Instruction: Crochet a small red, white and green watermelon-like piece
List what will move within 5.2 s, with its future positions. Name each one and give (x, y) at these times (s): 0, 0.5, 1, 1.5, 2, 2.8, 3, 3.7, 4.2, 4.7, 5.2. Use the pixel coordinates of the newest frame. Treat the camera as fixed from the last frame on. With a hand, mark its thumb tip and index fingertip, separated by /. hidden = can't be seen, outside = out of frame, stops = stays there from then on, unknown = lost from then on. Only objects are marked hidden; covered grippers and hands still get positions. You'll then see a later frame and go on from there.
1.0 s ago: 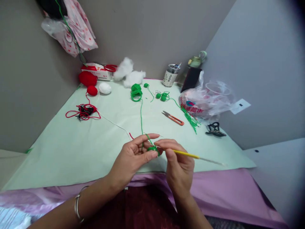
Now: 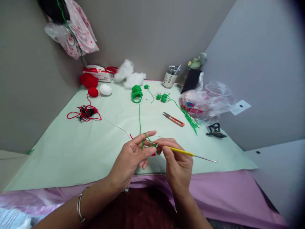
yellow-handled crochet hook: (181, 151) (167, 171) (196, 154) (170, 170) (174, 153) (82, 138) (86, 138) (126, 140) (169, 140) (183, 136) (191, 163)
crocheted watermelon piece: (155, 151) (153, 154) (149, 150) (150, 153) (150, 156) (91, 148) (91, 148) (114, 150) (152, 149) (153, 153) (149, 145)
orange thread snips: (174, 120) (174, 120) (174, 120) (174, 120) (174, 120) (157, 115) (135, 123) (147, 123) (158, 127) stops
left hand: (162, 147)/(157, 132) (159, 144)/(156, 130) (158, 145)/(159, 135) (160, 145)/(157, 132) (158, 145)/(153, 146) (92, 136)/(75, 131) (93, 136)/(78, 132) (117, 135)/(112, 135) (155, 141)/(154, 135) (158, 143)/(155, 137) (152, 135)/(149, 133)
right hand: (161, 145)/(154, 144) (160, 150)/(155, 145) (173, 146)/(166, 144) (159, 150)/(152, 145) (155, 146)/(151, 144) (160, 114)/(157, 116) (131, 131)/(135, 124) (139, 135)/(140, 117) (164, 135)/(155, 133) (170, 130)/(167, 134) (176, 156)/(165, 154)

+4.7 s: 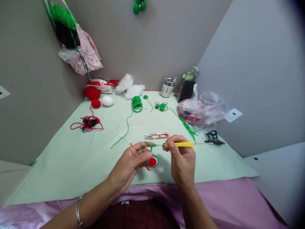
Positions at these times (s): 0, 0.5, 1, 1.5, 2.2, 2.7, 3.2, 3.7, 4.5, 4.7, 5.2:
yellow-handled crochet hook: (180, 144) (187, 170) (181, 177) (175, 172) (180, 161) (182, 160) (181, 160) (178, 159) (178, 152) (181, 153) (180, 161)
crocheted watermelon piece: (152, 162) (149, 153) (153, 155) (153, 154) (153, 154) (153, 154) (153, 155) (154, 160) (152, 161) (152, 158) (157, 160)
left hand: (157, 151)/(155, 146) (152, 144)/(149, 143) (152, 148)/(150, 146) (153, 149)/(150, 144) (154, 153)/(153, 147) (152, 152)/(151, 147) (155, 154)/(152, 148) (159, 158)/(153, 137) (158, 160)/(158, 146) (154, 157)/(158, 149) (155, 152)/(157, 144)
right hand: (168, 139)/(166, 143) (174, 164)/(164, 162) (166, 166)/(157, 166) (161, 162)/(155, 157) (166, 156)/(160, 157) (167, 156)/(163, 156) (166, 156)/(161, 157) (165, 156)/(160, 158) (173, 149)/(169, 154) (177, 151)/(172, 156) (164, 155)/(159, 155)

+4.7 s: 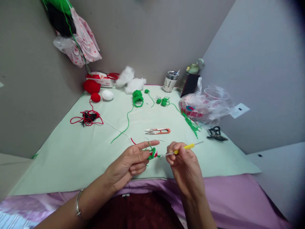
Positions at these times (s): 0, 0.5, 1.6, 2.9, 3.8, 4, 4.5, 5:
yellow-handled crochet hook: (184, 148) (183, 157) (190, 145) (186, 154) (179, 153) (179, 152) (180, 152) (184, 152)
crocheted watermelon piece: (153, 153) (158, 156) (166, 144) (162, 155) (161, 156) (161, 156) (163, 156) (169, 159)
left hand: (156, 152)/(160, 144) (157, 147)/(159, 139) (145, 134)/(142, 136) (163, 151)/(161, 151) (158, 147)/(152, 151) (158, 149)/(150, 152) (156, 150)/(155, 152) (159, 146)/(151, 155)
right hand: (179, 146)/(174, 152) (166, 151)/(161, 150) (170, 142)/(170, 139) (166, 152)/(170, 153) (166, 153)/(168, 154) (166, 153)/(168, 153) (168, 152)/(169, 153) (174, 154)/(174, 155)

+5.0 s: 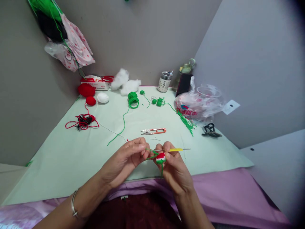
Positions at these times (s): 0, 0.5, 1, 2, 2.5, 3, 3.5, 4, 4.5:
yellow-handled crochet hook: (175, 150) (173, 149) (175, 149) (167, 164) (169, 165) (167, 170) (175, 165) (185, 166) (179, 169)
crocheted watermelon piece: (161, 158) (158, 155) (154, 150) (149, 151) (150, 153) (148, 156) (153, 156) (161, 159) (154, 158)
left hand: (150, 145)/(143, 155) (135, 134)/(134, 140) (153, 155)/(155, 151) (146, 150)/(148, 150) (150, 154)/(150, 150) (148, 150)/(148, 152) (137, 134)/(136, 139) (135, 132)/(129, 150) (142, 151)/(139, 150)
right hand: (165, 152)/(166, 153) (161, 151)/(163, 151) (159, 145)/(158, 145) (150, 153)/(148, 151) (152, 153)/(148, 151) (153, 157)/(148, 151) (156, 154)/(157, 155) (162, 157)/(166, 158) (158, 159)/(159, 160)

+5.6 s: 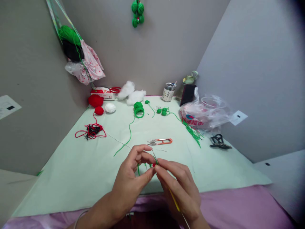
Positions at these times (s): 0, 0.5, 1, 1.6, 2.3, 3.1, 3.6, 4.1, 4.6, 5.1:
yellow-handled crochet hook: (173, 198) (165, 204) (167, 206) (166, 193) (167, 199) (170, 188) (155, 211) (158, 209) (159, 208) (161, 210)
crocheted watermelon piece: (153, 165) (142, 157) (141, 156) (143, 156) (143, 157) (146, 161) (146, 160) (147, 162) (147, 163) (147, 166)
left hand: (158, 166)/(151, 151) (140, 161)/(140, 150) (136, 161)/(136, 154) (138, 158)/(139, 150) (136, 159)/(141, 152) (140, 162)/(149, 159) (146, 161)/(144, 150) (146, 164)/(142, 152) (147, 165)/(148, 163) (147, 168)/(143, 163)
right hand: (161, 175)/(155, 165) (156, 180)/(145, 172) (153, 183)/(142, 177) (152, 173)/(143, 170) (153, 179)/(144, 176) (154, 173)/(146, 173) (150, 187)/(139, 177) (153, 196)/(142, 181) (152, 191)/(141, 181) (152, 192)/(142, 185)

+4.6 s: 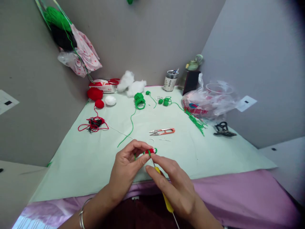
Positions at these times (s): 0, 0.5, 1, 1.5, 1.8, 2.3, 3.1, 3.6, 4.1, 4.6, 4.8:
yellow-handled crochet hook: (164, 192) (166, 194) (166, 193) (183, 188) (183, 186) (187, 184) (190, 175) (186, 156) (192, 157) (190, 157) (189, 156)
crocheted watermelon piece: (151, 151) (151, 154) (153, 156) (153, 156) (151, 157) (147, 155) (153, 156) (158, 163) (159, 165) stops
left hand: (151, 153)/(151, 151) (150, 156)/(146, 152) (153, 158)/(148, 150) (155, 158)/(149, 141) (152, 157)/(150, 142) (144, 155)/(153, 148) (154, 157)/(152, 148) (158, 161)/(156, 159) (160, 161)/(159, 161) (160, 162)/(161, 163) (160, 162)/(160, 163)
right hand: (157, 177)/(146, 168) (156, 178)/(147, 172) (161, 174)/(150, 165) (166, 170)/(155, 167) (167, 173)/(156, 170) (167, 172)/(160, 169) (170, 167)/(165, 169) (176, 152)/(169, 156) (179, 155)/(171, 160) stops

